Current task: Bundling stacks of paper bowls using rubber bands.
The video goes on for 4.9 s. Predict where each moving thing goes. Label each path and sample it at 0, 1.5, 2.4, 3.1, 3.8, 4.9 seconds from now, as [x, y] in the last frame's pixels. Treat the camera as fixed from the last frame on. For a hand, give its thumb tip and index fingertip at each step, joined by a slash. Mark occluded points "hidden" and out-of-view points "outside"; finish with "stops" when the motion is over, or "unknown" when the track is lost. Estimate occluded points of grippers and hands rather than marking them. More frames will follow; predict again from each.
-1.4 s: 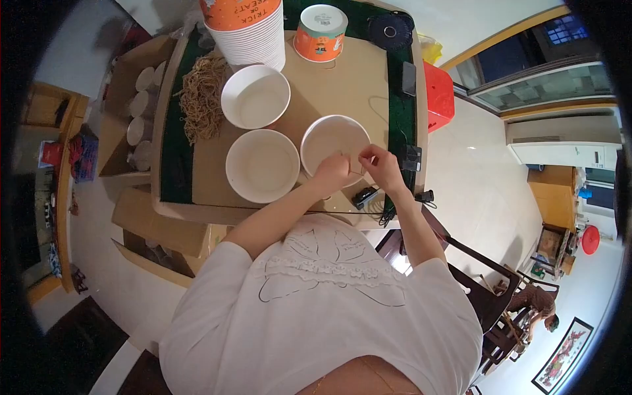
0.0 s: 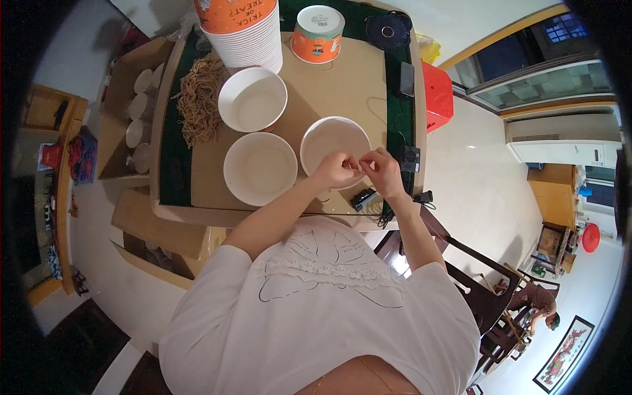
piece of brown twine: [359, 166] [372, 165] [356, 162] stops
left hand: [359, 173]/[353, 163] [360, 174]/[358, 170] [353, 157]/[354, 161] [352, 159]/[355, 158] [350, 160]/[353, 156] [346, 157]/[348, 159]

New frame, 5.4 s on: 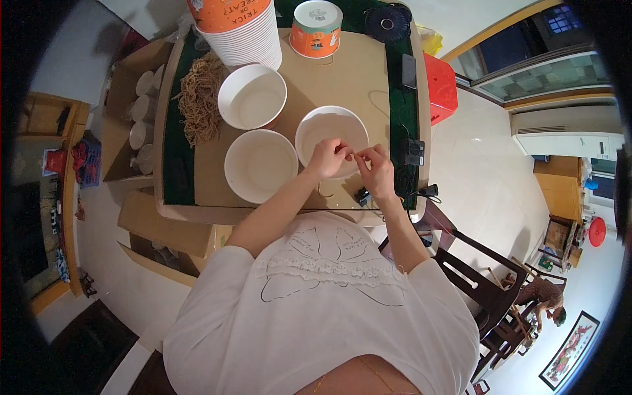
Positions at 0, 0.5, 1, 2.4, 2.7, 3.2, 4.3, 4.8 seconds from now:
orange paper bucket with white inside: [332, 137] [332, 137] [332, 137] [353, 179] [363, 164] [389, 153] [388, 153] [382, 153]
piece of brown twine: [354, 154] [354, 153] [354, 155] [348, 128] [334, 119] [339, 139] [365, 197] [395, 180]
left hand: [348, 149]/[349, 151] [350, 151]/[349, 149] [347, 153]/[346, 152] [333, 115]/[333, 116] [321, 113]/[322, 113] [319, 129]/[329, 128] [351, 183]/[362, 183] [353, 149]/[345, 136]
right hand: [358, 159]/[360, 157] [360, 158]/[362, 157] [360, 159]/[361, 158] [373, 150]/[370, 143] [373, 130]/[368, 126] [345, 190]/[346, 193] [367, 203]/[359, 200] [430, 186]/[426, 177]

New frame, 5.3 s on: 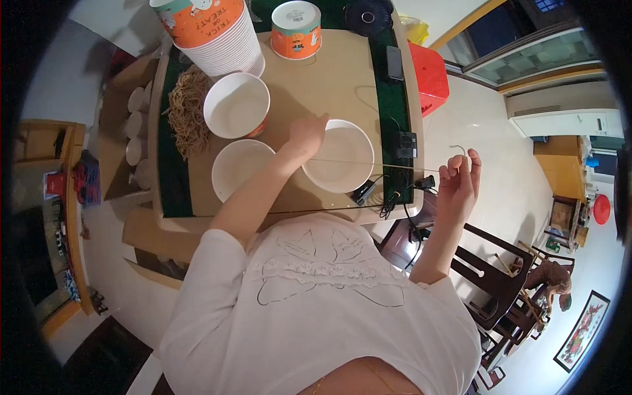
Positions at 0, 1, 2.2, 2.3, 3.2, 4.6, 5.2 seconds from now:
piece of brown twine: [387, 166] [374, 163] [316, 168] [316, 168] [311, 173] [373, 171] [372, 168]
left hand: [319, 131]/[322, 120] [374, 159]/[367, 171] [361, 157]/[360, 152] [361, 160]/[361, 154] [352, 164]/[354, 158] [370, 156]/[366, 173] [369, 166]/[366, 170]
right hand: [466, 159]/[470, 150] [379, 167]/[380, 167] [378, 161]/[378, 161] [377, 161]/[377, 161] [373, 163]/[373, 162] [377, 168]/[376, 166] [375, 170]/[373, 168]

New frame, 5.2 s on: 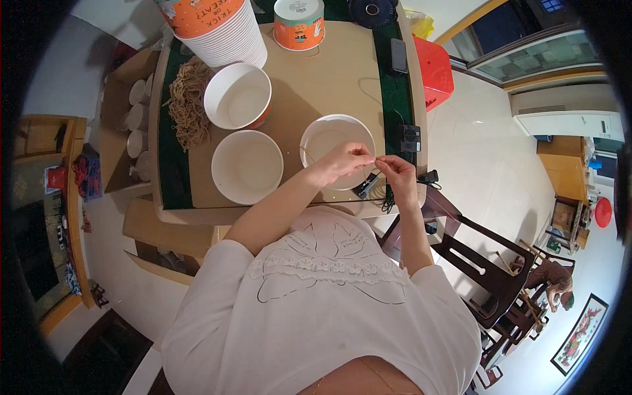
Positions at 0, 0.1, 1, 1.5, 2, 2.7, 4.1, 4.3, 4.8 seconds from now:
orange paper bucket with white inside: [336, 146] [336, 146] [336, 146] [336, 146] [327, 124] [331, 124] [328, 123] stops
piece of brown twine: [375, 161] [375, 161] [376, 163] [376, 161] [362, 145] [357, 140] [366, 145] [361, 144] [359, 142]
left hand: [373, 158]/[369, 162] [372, 159]/[369, 162] [365, 162]/[365, 155] [367, 163]/[367, 157] [352, 149]/[353, 144] [350, 143]/[359, 136] [355, 144]/[358, 141] [356, 141]/[356, 143] [355, 142]/[352, 141]
right hand: [378, 163]/[376, 160] [378, 162]/[376, 160] [379, 162]/[377, 162] [377, 160]/[374, 161] [363, 147]/[366, 144] [362, 143]/[365, 139] [370, 144]/[370, 144] [366, 147]/[367, 146] [360, 147]/[362, 147]

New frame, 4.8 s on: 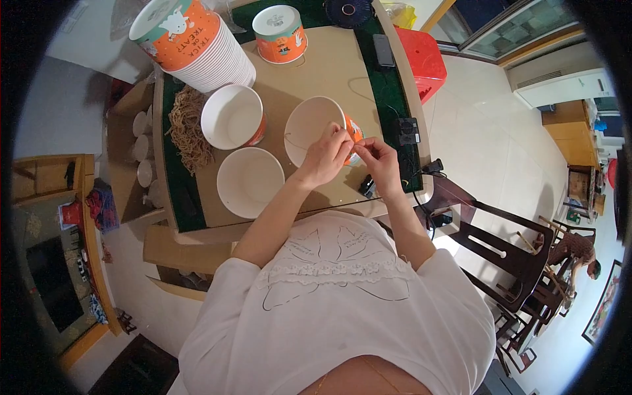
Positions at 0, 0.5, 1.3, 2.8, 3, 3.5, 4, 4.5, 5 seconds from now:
orange paper bucket with white inside: [318, 129] [318, 128] [323, 128] [345, 161] [346, 160] [344, 158] [328, 152] stops
piece of brown twine: [354, 143] [350, 137] [354, 137] [374, 166] [379, 165] [379, 165] [363, 169] [365, 164] [362, 160]
left hand: [350, 144]/[346, 143] [340, 149]/[342, 124] [345, 141]/[349, 137] [360, 167]/[364, 161] [369, 176]/[373, 169] [374, 176]/[372, 172] [351, 162]/[351, 156] [363, 167]/[361, 163] [356, 167]/[356, 164]
right hand: [356, 147]/[358, 147] [354, 138]/[357, 134] [356, 141]/[359, 137] [377, 154]/[379, 152] [381, 155]/[382, 152] [381, 154]/[382, 151] [370, 168]/[372, 163] [370, 166]/[371, 161] [368, 159]/[367, 156]

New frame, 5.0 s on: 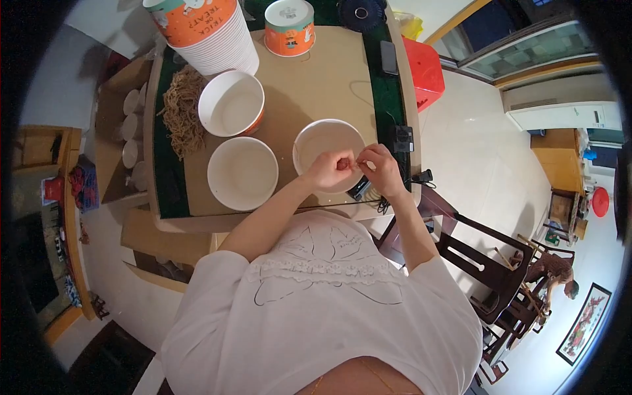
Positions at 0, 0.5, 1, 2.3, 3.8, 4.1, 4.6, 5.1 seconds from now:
piece of brown twine: [357, 163] [358, 155] [363, 150] [353, 147] [358, 147] [355, 145] [356, 145] [352, 142]
left hand: [350, 169]/[349, 166] [354, 170]/[362, 168] [356, 165]/[364, 156] [349, 142]/[352, 147] [353, 148]/[355, 145] [350, 142]/[349, 141] [351, 142]/[351, 141] [348, 136]/[346, 137]
right hand: [363, 163]/[363, 159] [363, 156]/[363, 153] [367, 149]/[366, 148] [359, 149]/[362, 146] [361, 151]/[364, 150] [357, 153]/[360, 148] stops

